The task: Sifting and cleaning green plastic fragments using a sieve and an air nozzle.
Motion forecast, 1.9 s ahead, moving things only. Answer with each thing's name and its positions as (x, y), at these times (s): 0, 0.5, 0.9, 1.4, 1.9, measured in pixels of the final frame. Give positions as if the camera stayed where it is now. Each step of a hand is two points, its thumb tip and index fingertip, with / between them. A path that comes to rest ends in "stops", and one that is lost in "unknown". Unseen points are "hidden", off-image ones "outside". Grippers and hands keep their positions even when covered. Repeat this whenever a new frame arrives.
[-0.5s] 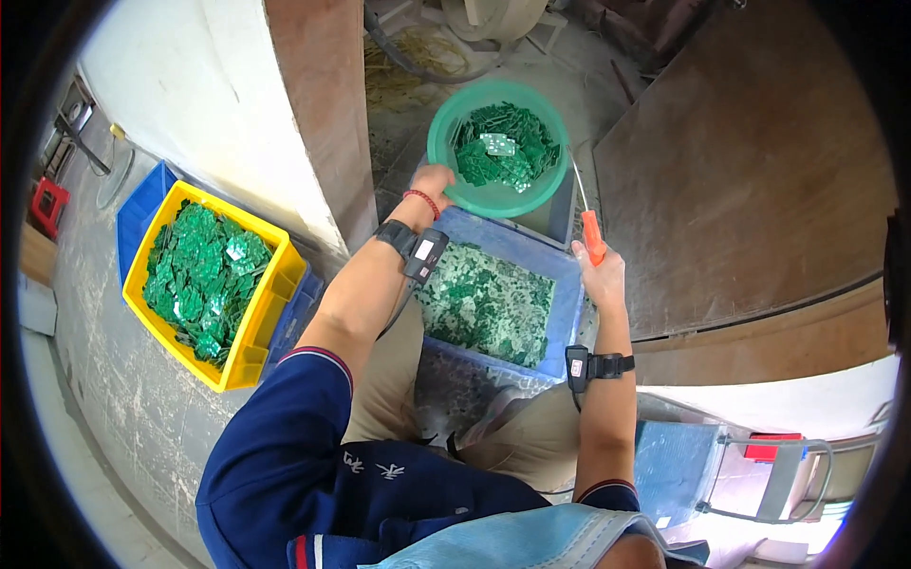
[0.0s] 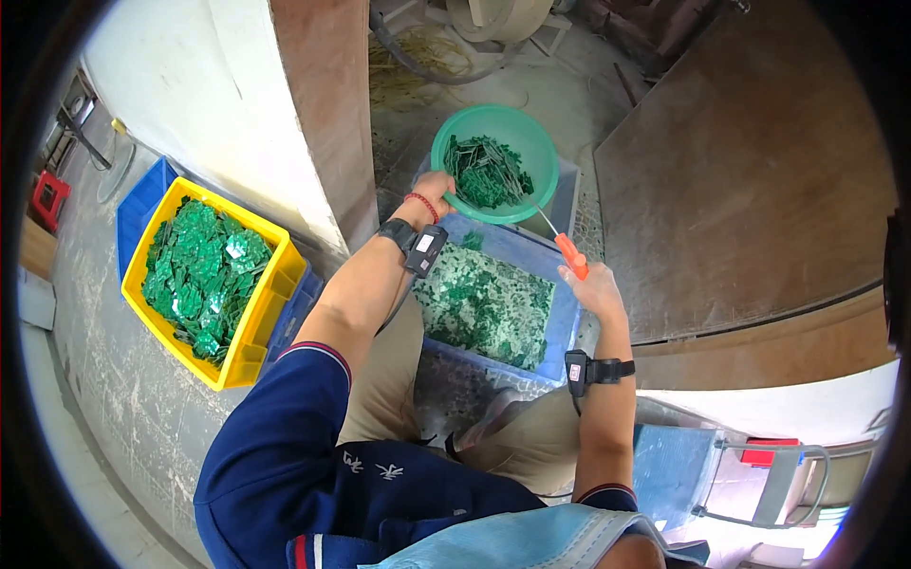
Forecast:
round green sieve with green plastic fragments: (494, 164) (497, 175) (499, 183) (496, 171) (503, 176)
orange-handled tool with thin metal shaft: (565, 246) (561, 243) (592, 231) (591, 235) (570, 245)
left hand: (452, 189)/(453, 184) (458, 196)/(457, 186) (463, 204)/(464, 195) (456, 191)/(454, 183) (462, 194)/(463, 175)
right hand: (565, 273)/(581, 277) (560, 271)/(576, 275) (581, 256)/(591, 261) (580, 260)/(593, 265) (566, 268)/(580, 276)

